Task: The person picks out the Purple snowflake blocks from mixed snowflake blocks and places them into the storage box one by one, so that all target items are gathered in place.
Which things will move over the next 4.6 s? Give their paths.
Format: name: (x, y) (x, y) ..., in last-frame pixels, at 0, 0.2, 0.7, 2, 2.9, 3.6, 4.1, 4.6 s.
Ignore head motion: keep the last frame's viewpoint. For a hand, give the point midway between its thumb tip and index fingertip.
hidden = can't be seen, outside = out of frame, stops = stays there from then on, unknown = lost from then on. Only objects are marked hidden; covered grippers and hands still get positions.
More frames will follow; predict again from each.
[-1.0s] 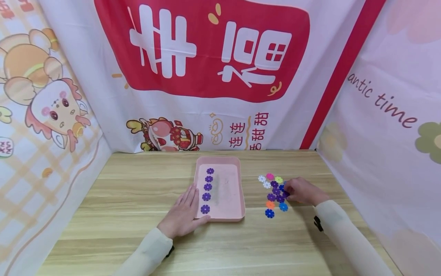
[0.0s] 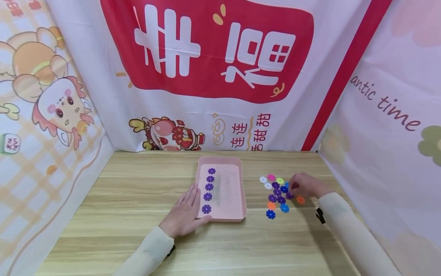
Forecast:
purple snowflake block: (289, 195) (285, 190) (261, 187) (230, 208) stops
right hand: (287, 192) (282, 189) (257, 185) (224, 203) (229, 200) (264, 191) (276, 195) (277, 200)

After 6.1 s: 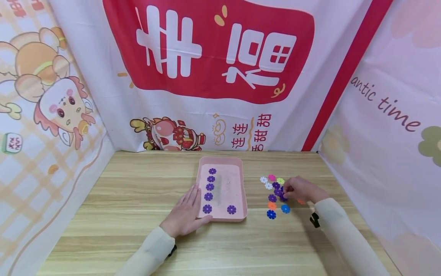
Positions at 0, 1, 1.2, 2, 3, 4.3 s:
purple snowflake block: (283, 197) (266, 180) (258, 179) (233, 187) (230, 199) (230, 199)
right hand: (281, 196) (265, 181) (256, 179) (231, 185) (227, 195) (257, 184)

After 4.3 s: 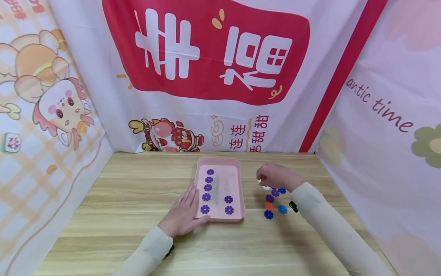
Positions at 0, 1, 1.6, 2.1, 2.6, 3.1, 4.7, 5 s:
purple snowflake block: (276, 192) (275, 192) (274, 192) (274, 192) (270, 187) (248, 177) (228, 190) (228, 190)
right hand: (255, 184) (270, 194) (270, 193) (270, 194) (266, 185) (245, 176) (224, 181) (236, 178)

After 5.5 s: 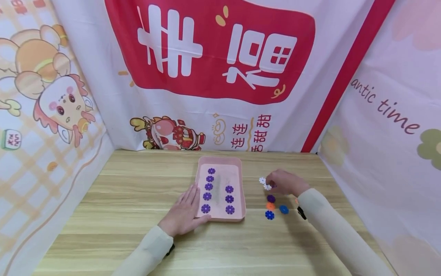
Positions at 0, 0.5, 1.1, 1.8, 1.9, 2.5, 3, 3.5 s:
purple snowflake block: (271, 199) (271, 198) (271, 197) (246, 176) (243, 175) (229, 177) (228, 180) (229, 181)
right hand: (264, 190) (266, 202) (266, 196) (243, 175) (240, 174) (227, 175) stops

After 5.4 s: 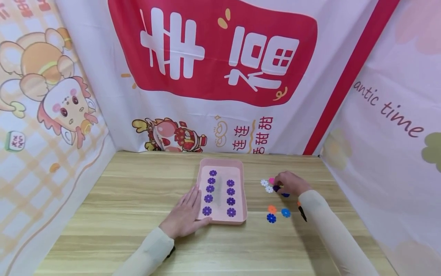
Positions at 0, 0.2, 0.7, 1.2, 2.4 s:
purple snowflake block: (276, 188) (276, 187) (276, 187) (274, 178) hidden
right hand: (271, 191) (272, 191) (272, 188) (270, 176) unknown

